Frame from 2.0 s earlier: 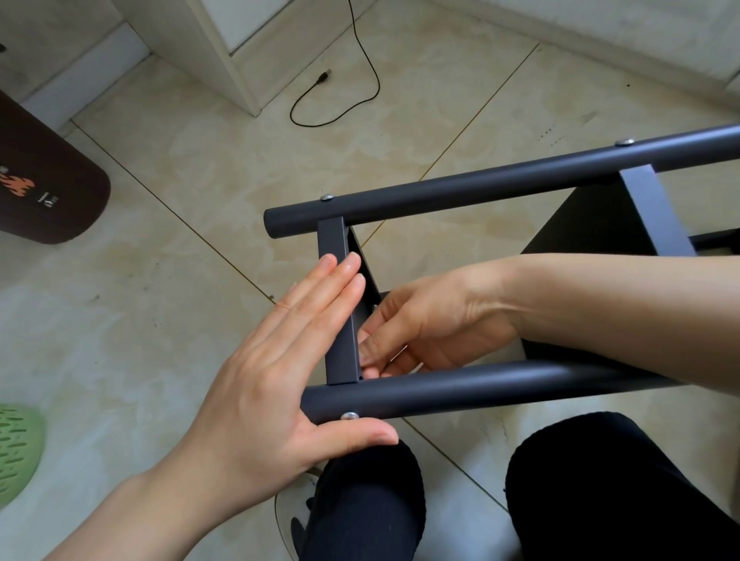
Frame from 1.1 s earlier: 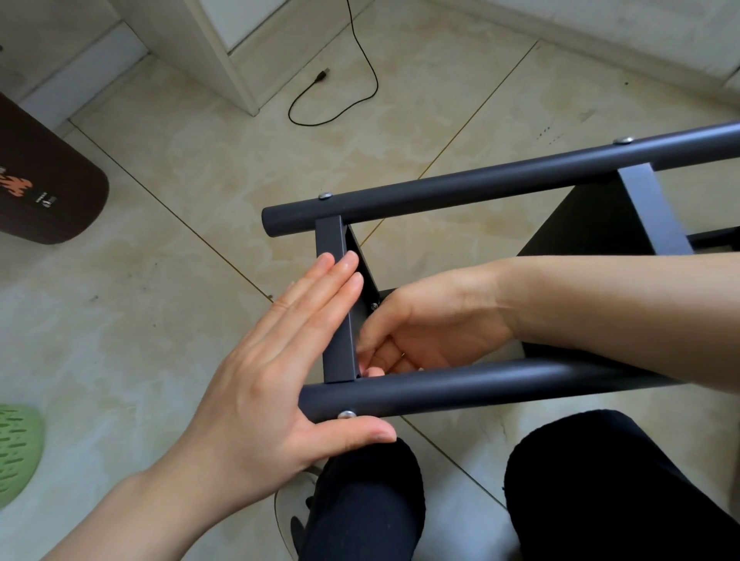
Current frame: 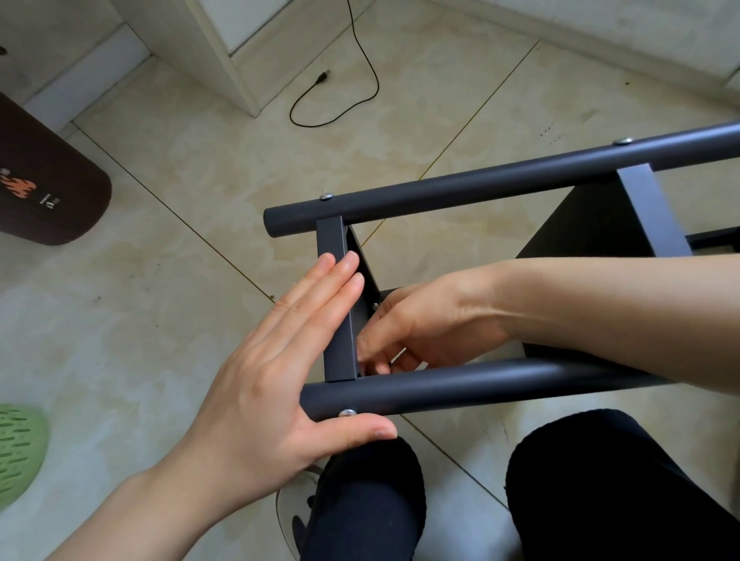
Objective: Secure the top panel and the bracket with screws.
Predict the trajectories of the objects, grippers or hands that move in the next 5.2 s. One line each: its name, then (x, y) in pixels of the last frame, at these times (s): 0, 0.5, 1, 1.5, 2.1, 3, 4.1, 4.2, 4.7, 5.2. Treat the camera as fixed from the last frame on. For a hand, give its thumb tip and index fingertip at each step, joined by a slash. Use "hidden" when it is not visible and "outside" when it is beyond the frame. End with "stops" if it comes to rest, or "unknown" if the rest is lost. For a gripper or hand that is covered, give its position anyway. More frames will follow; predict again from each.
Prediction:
black three-tier shelf rack: (601, 289) (599, 288) (600, 288) (598, 287) (601, 287) (601, 289) (603, 287) (601, 288) (607, 284) (646, 304)
left hand: (400, 418)/(363, 276) (402, 418)/(364, 276) (402, 418)/(364, 276) (402, 418)/(361, 276) (402, 418)/(364, 275) (400, 418)/(363, 276) (400, 416)/(362, 274) (402, 416)/(364, 274) (400, 418)/(365, 271) (390, 408)/(328, 287)
right hand: (353, 365)/(371, 376) (355, 364)/(370, 379) (350, 368)/(369, 380) (348, 365)/(367, 379) (350, 363)/(362, 378) (351, 366)/(373, 377) (351, 362)/(375, 372) (351, 362)/(375, 373) (364, 357)/(373, 390) (436, 398)/(411, 361)

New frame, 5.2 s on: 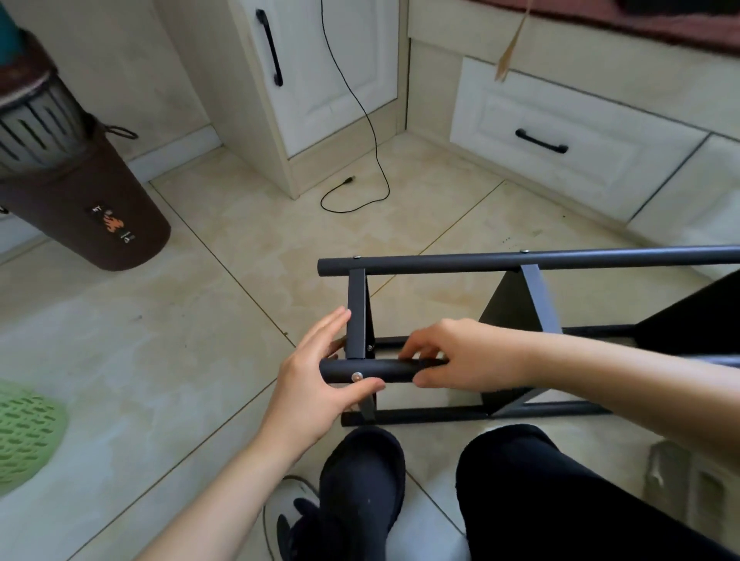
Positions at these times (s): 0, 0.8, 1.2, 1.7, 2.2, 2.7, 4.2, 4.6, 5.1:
black three-tier shelf rack: (520, 330) (525, 329) (510, 323) (468, 275) (593, 219) outside outside outside outside
left hand: (381, 384)/(354, 306) (369, 371)/(362, 347) (354, 337)/(347, 303) (323, 178)/(336, 144) outside outside unknown
right hand: (409, 377)/(396, 361) (389, 351)/(400, 346) (372, 310)/(389, 324) (394, 145)/(394, 153) outside outside unknown

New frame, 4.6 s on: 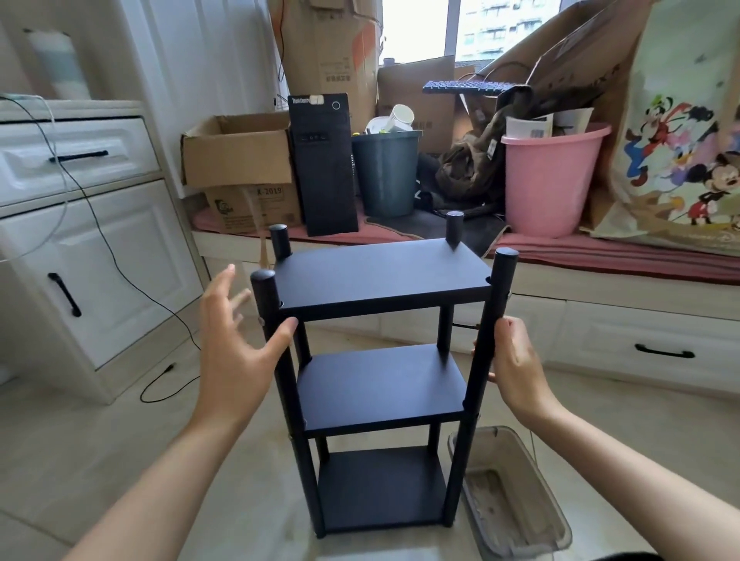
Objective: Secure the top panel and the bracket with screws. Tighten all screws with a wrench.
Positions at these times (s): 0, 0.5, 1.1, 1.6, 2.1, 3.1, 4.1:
black three-tier shelf rack: (379, 387) (375, 389) (357, 382) (406, 366) (426, 357) stops
left hand: (292, 318)/(235, 266) (298, 373)/(298, 354) (310, 327)/(310, 315) (373, 298)/(374, 287) (396, 294)/(399, 277) (402, 287)/(400, 274) (404, 289)/(405, 276)
right hand: (499, 314)/(482, 328) (472, 350)/(481, 337) (450, 328)/(457, 301) (499, 422)/(495, 415) (479, 488)/(479, 488) (466, 486)/(469, 488) (488, 499)/(479, 500)

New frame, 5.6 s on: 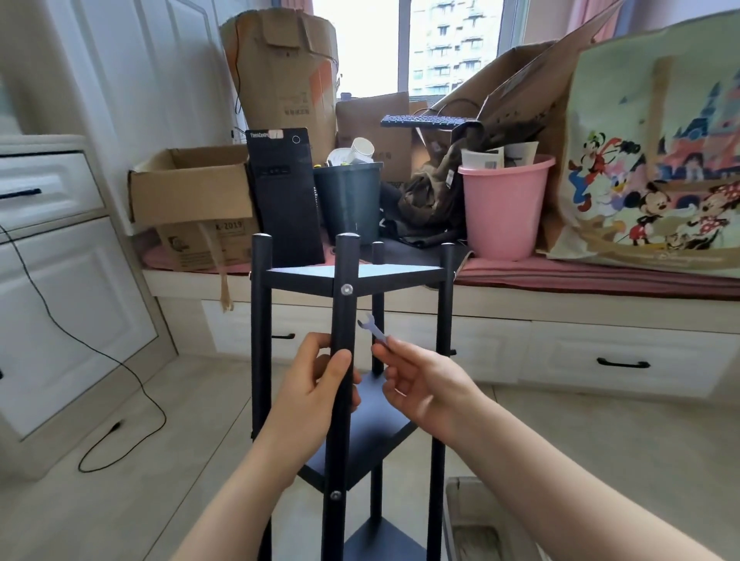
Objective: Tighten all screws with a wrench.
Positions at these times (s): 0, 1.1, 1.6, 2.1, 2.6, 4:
black three-tier shelf rack: (358, 428) (322, 443) (320, 450) (327, 446) stops
small silver wrench: (375, 331) (318, 321) (303, 320) (308, 320) stops
left hand: (345, 351)/(351, 348) (292, 361)/(303, 359) (280, 371)/(293, 363) (287, 367)/(302, 359) (291, 371)/(307, 359) (290, 370)/(308, 357)
right hand: (382, 344)/(373, 348) (316, 336)/(309, 332) (297, 337)/(298, 332) (307, 331)/(321, 323) (307, 337)/(306, 336) (313, 329)/(305, 336)

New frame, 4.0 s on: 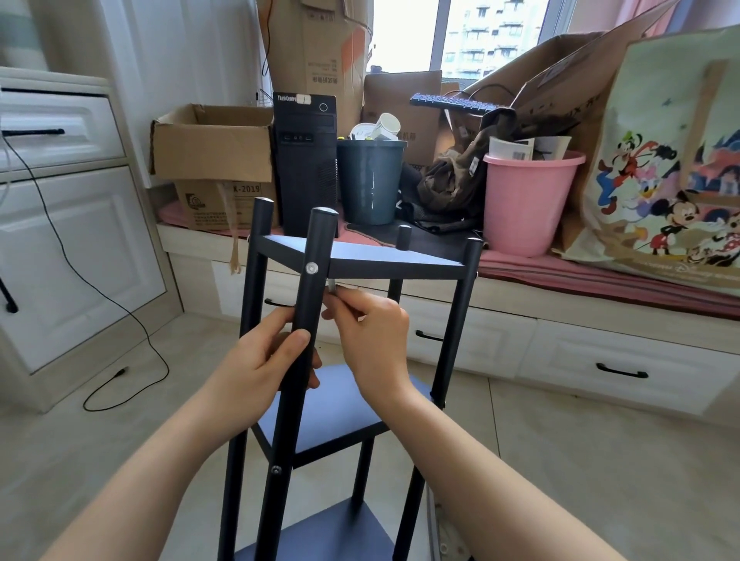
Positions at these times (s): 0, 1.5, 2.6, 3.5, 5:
black three-tier shelf rack: (335, 411) (321, 379) (320, 369) (321, 377) (322, 378)
small silver wrench: (331, 287) (330, 264) (325, 259) (333, 265) (332, 261)
left hand: (304, 329)/(323, 319) (291, 291)/(308, 273) (294, 292)/(306, 274) stops
right hand: (329, 294)/(321, 300) (333, 272)/(325, 285) (323, 265)/(321, 258) (334, 278)/(323, 281) (329, 268)/(323, 258)

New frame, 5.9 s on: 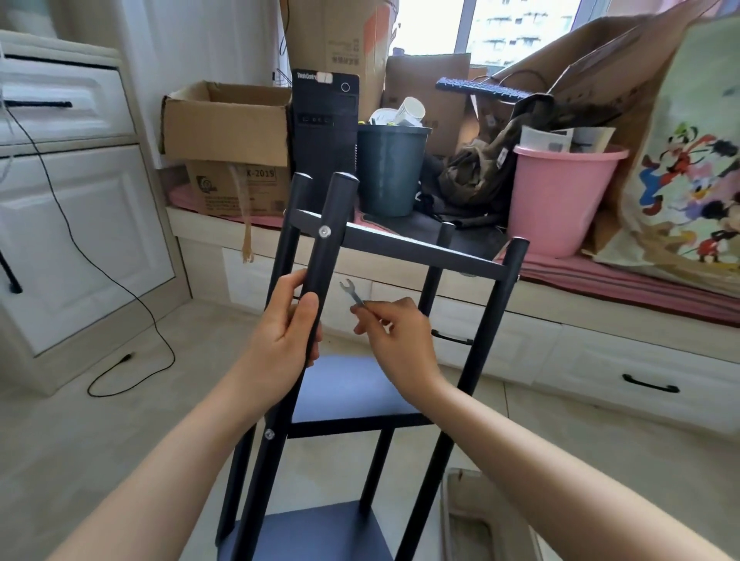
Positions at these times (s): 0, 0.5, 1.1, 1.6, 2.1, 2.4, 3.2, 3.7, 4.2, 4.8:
black three-tier shelf rack: (347, 393) (350, 409) (336, 407) (349, 413) (356, 439) (357, 446) (330, 440) (328, 433) (338, 433) (352, 441)
small silver wrench: (355, 296) (461, 340) (467, 330) (455, 332) (426, 357) (411, 364) (303, 318) (392, 290) (379, 312) (391, 302)
left hand: (312, 294)/(324, 269) (309, 324)/(305, 277) (276, 325)/(269, 277) (257, 318)/(258, 287) (244, 316)/(238, 294) (247, 319)/(238, 290) (362, 433)/(355, 421) (332, 428)/(331, 382) (316, 418)/(315, 397) (347, 419)/(347, 394)
right hand: (358, 306)/(349, 321) (467, 354)/(456, 354) (461, 348)/(455, 348) (455, 346)/(449, 346) (425, 371)/(412, 369) (411, 376)/(398, 368) (303, 337)/(288, 332) (385, 312)/(378, 312) (369, 324)/(358, 328) (387, 327)/(378, 323)

